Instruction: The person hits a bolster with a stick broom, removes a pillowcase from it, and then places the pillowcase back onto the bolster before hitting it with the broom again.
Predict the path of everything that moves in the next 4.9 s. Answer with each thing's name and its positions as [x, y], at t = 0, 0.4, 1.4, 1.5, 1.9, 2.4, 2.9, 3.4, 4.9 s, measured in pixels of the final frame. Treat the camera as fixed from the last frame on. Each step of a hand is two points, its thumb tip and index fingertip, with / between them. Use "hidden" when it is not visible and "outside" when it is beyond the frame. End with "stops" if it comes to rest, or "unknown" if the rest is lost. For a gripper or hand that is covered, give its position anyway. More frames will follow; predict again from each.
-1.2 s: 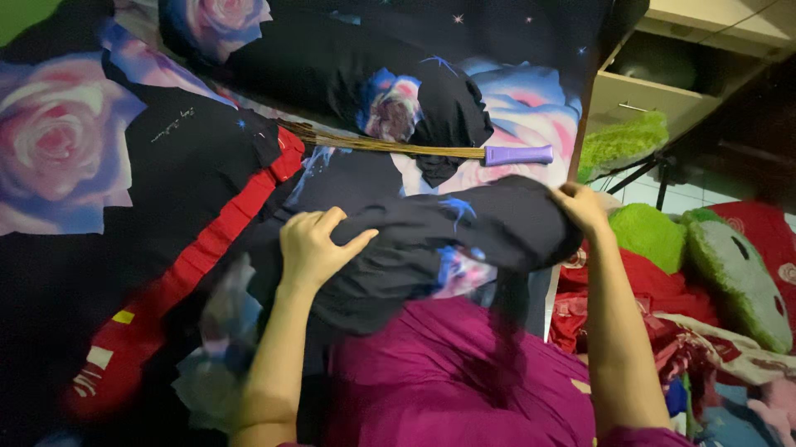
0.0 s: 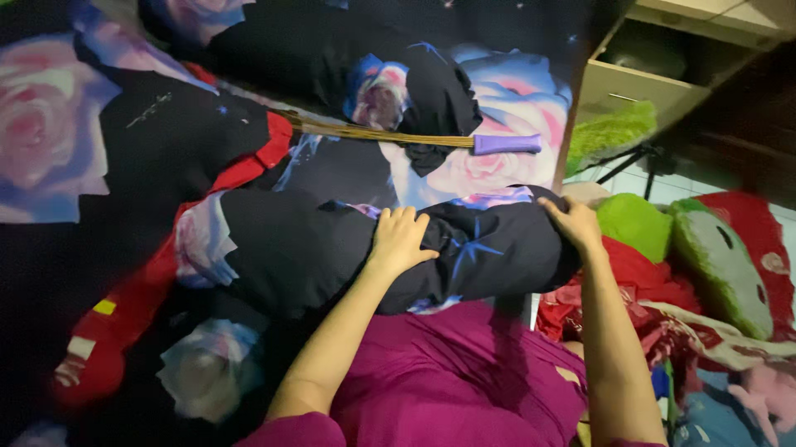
black rose-print bolster: [379, 252] [427, 238] [420, 185] [405, 184] [429, 194] [428, 195] [418, 189] [407, 186] [411, 181]
stick broom with purple handle: [392, 137] [392, 137] [392, 137] [392, 137] [388, 134] [390, 150] [360, 71] [303, 81] [377, 112]
left hand: [434, 256]/[422, 224] [348, 211]/[333, 205] [180, 184]/[187, 191] [225, 173]/[221, 189] [387, 169]/[358, 146] [388, 176]/[362, 156] [403, 162]/[368, 137] [335, 144]/[355, 127] [301, 193]/[285, 175]
right hand: [549, 200]/[558, 202] [658, 156]/[658, 175] [585, 142]/[588, 157] [554, 156]/[560, 162] [499, 119]/[496, 113] [474, 155]/[481, 150] [476, 119]/[488, 85] [430, 174]/[427, 140] [475, 206]/[466, 180]

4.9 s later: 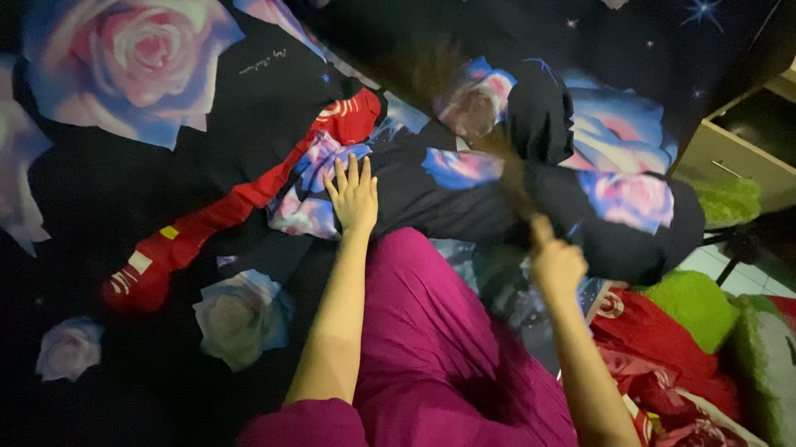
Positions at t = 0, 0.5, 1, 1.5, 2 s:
stick broom with purple handle: [479, 124] [660, 111] [768, 169] [591, 133] [462, 151]
left hand: [375, 179]/[365, 158] [385, 184]/[366, 159] [453, 229]/[444, 197] [441, 218]/[434, 214] [433, 212]/[417, 201]
right hand: [542, 242]/[541, 214] [592, 232]/[612, 206] [637, 261]/[678, 244] [569, 250]/[579, 241] [525, 271]/[519, 250]

